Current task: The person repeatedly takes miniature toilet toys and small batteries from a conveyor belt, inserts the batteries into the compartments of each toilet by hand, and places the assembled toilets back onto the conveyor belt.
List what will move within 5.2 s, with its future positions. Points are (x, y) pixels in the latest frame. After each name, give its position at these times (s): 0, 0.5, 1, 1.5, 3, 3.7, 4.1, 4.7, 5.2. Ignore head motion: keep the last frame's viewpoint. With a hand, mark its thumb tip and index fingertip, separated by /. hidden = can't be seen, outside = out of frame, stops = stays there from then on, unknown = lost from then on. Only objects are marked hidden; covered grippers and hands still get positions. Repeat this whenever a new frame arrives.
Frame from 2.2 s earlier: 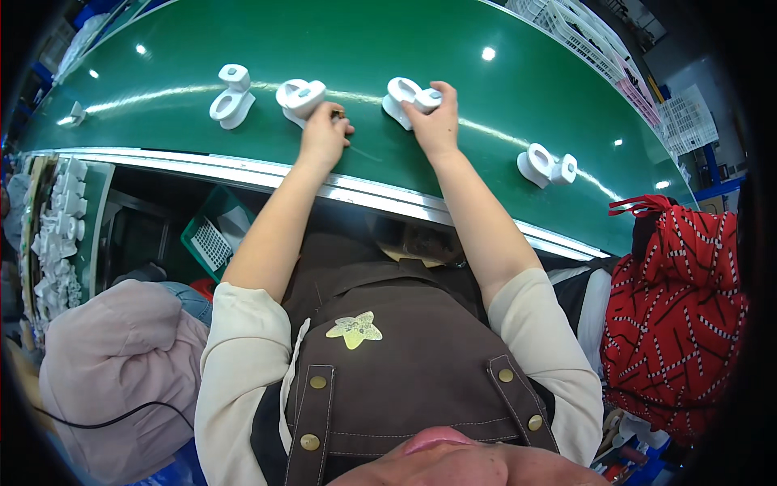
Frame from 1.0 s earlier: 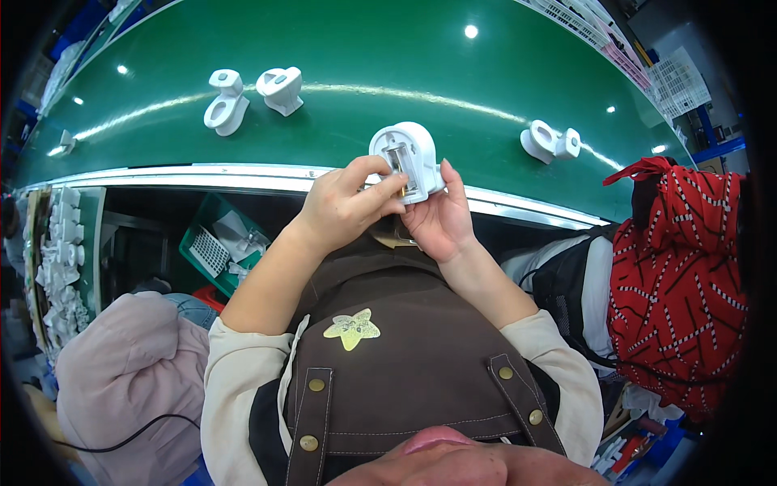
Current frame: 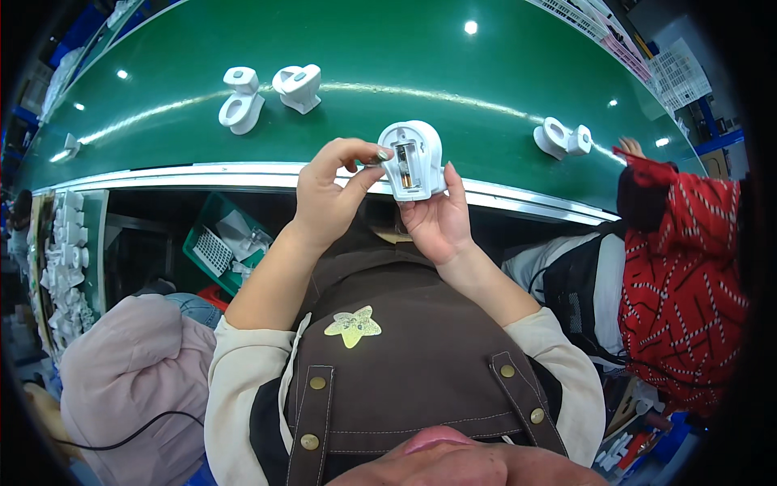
white miniature toilet: (413, 159) (401, 136) (393, 157) (387, 174) (357, 112) (452, 119) (481, 104) stops
white miniature toilet: (297, 87) (297, 87) (297, 87) (297, 87) (297, 87) (297, 87) (297, 87) (317, 85) (363, 98)
small black and gold battery: (404, 168) (402, 151) (400, 164) (398, 179) hidden (376, 139) (376, 149) (267, 112) (269, 98)
small black and gold battery: (375, 157) (369, 95) (332, 159) (293, 222) hidden (214, 86) stops
left hand: (374, 172)/(375, 144) (382, 147)/(399, 129) (365, 176)/(371, 154) (364, 248)/(368, 204) (267, 106)/(265, 82) (355, 164)/(360, 154) (362, 153)/(370, 145) (263, 119)/(262, 104) (263, 107)/(268, 94)
right hand: (451, 164)/(416, 156) (432, 139)/(398, 135) (428, 164)/(394, 156) (416, 181)/(375, 171) (339, 122)/(366, 87) (441, 122)/(484, 105) (439, 141)/(471, 118) (303, 93)/(315, 65) (382, 95)/(351, 100)

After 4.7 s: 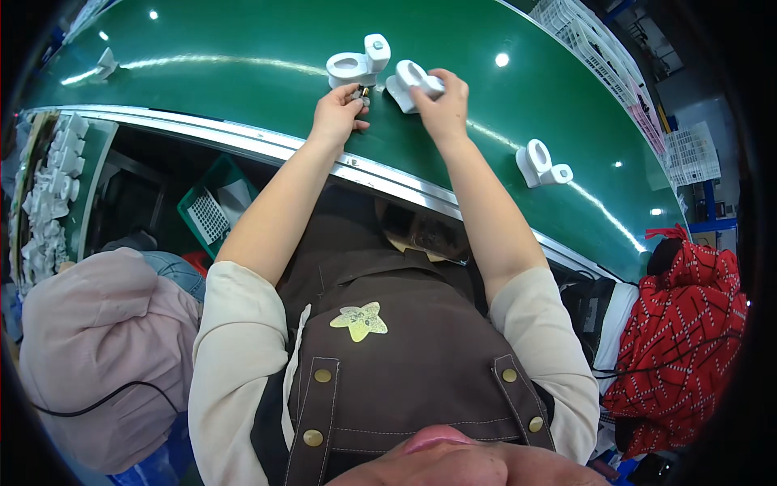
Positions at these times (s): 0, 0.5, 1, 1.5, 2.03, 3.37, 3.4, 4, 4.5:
white miniature toilet: (413, 86) (456, 117) (457, 142) (468, 152) (463, 164) (483, 171) (483, 171) (482, 177) (520, 192)
small black and gold battery: (364, 94) (376, 82) (462, 118) (473, 132) (475, 164) (491, 174) (490, 174) (513, 189) (533, 203)
small black and gold battery: (470, 69) (470, 69) (470, 69) (470, 69) (470, 69) (544, 143) (550, 147) (559, 174) (556, 202)
left hand: (361, 100)/(359, 84) (367, 88)/(377, 77) (455, 132)/(463, 113) (468, 147)/(470, 131) (477, 161)/(479, 149) (488, 158)/(503, 143) (490, 162)/(505, 146) (504, 182)/(507, 164) (478, 142)/(486, 107)
right hand: (412, 91)/(432, 70) (488, 124)/(460, 117) (503, 146)/(472, 140) (515, 167)/(498, 157) (511, 186)/(486, 165) (528, 182)/(503, 166) (527, 183)/(502, 166) (527, 199)/(503, 177) (554, 209)/(534, 186)

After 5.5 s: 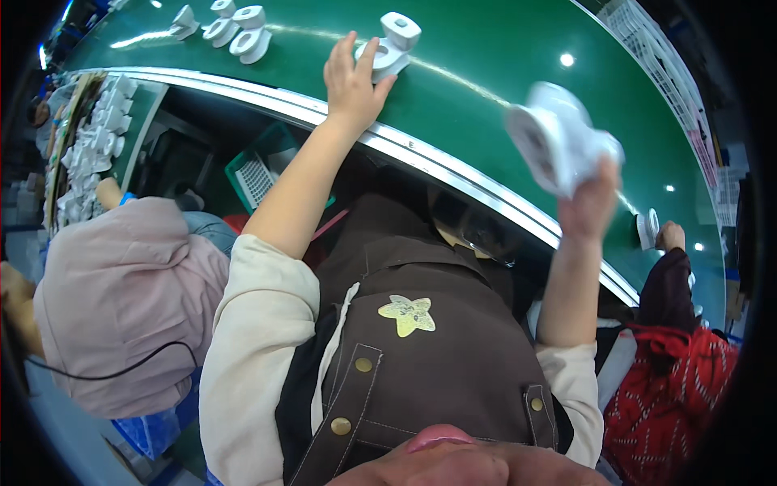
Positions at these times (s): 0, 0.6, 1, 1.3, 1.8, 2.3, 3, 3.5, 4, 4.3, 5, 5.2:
white miniature toilet: (560, 140) (504, 123) (576, 149) (561, 175) (543, 178) (545, 181) (579, 155) (598, 184) stops
white miniature toilet: (391, 46) (391, 46) (391, 46) (391, 46) (391, 46) (391, 46) (391, 46) (491, 89) (504, 100) (513, 152) (493, 196) (498, 200)
small black and gold battery: hidden hidden hidden hidden (529, 156) (530, 155) (478, 113) (441, 101) (429, 94) (466, 129) (481, 200) (484, 214)
small black and gold battery: hidden hidden hidden hidden hidden hidden hidden hidden hidden (453, 119) (464, 180) (467, 195)
left hand: (389, 75)/(379, 42) (394, 86)/(402, 66) (499, 153)/(522, 147) (500, 138)/(510, 129) (537, 180)/(536, 157) (538, 172)/(533, 159) (482, 119)/(493, 118) (435, 96)/(450, 85) (429, 91)/(439, 70) (470, 139)/(466, 115) (490, 207)/(483, 192) (483, 225)/(488, 211)
right hand: (603, 157)/(597, 134) (510, 132)/(531, 106) (596, 173)/(577, 161) (585, 203)/(569, 185) (573, 210)/(559, 196) (577, 208)/(570, 197) (587, 166)/(609, 151) (505, 80)/(511, 53) (497, 97)/(527, 57) (542, 130)/(516, 107) (526, 198)/(522, 166) (529, 210)/(529, 181)

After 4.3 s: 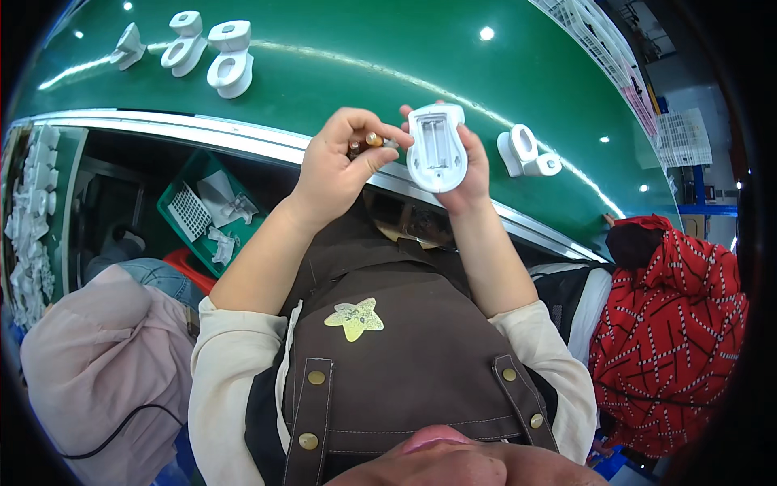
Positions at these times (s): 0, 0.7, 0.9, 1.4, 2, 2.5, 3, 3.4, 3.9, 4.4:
white miniature toilet: (436, 147) (423, 199) (428, 203) (429, 215) (439, 194) (439, 197) (445, 198) (462, 203) (470, 223) (437, 194)
small black and gold battery: (380, 141) (404, 209) (411, 221) (415, 219) (420, 199) (425, 202) (429, 205) (449, 208) hidden hidden
small black and gold battery: (357, 147) (371, 184) (374, 193) (382, 215) (404, 202) (435, 195) (443, 181) (455, 181) hidden hidden
left hand: (385, 150)/(379, 126) (416, 213)/(406, 202) (412, 231)/(414, 218) (416, 237)/(405, 195) (411, 214)/(423, 168) (423, 199)/(445, 185) (444, 192)/(448, 177) (455, 189)/(456, 178) (451, 266)/(449, 209) (398, 311)/(409, 302)
right hand: (463, 125)/(435, 103) (452, 196)/(446, 164) (458, 206)/(455, 177) (457, 226)/(456, 180) (465, 195)/(467, 157) (467, 189)/(459, 160) (472, 189)/(466, 163) (483, 189)/(470, 167) (496, 209)/(470, 189) (539, 169)/(501, 127)

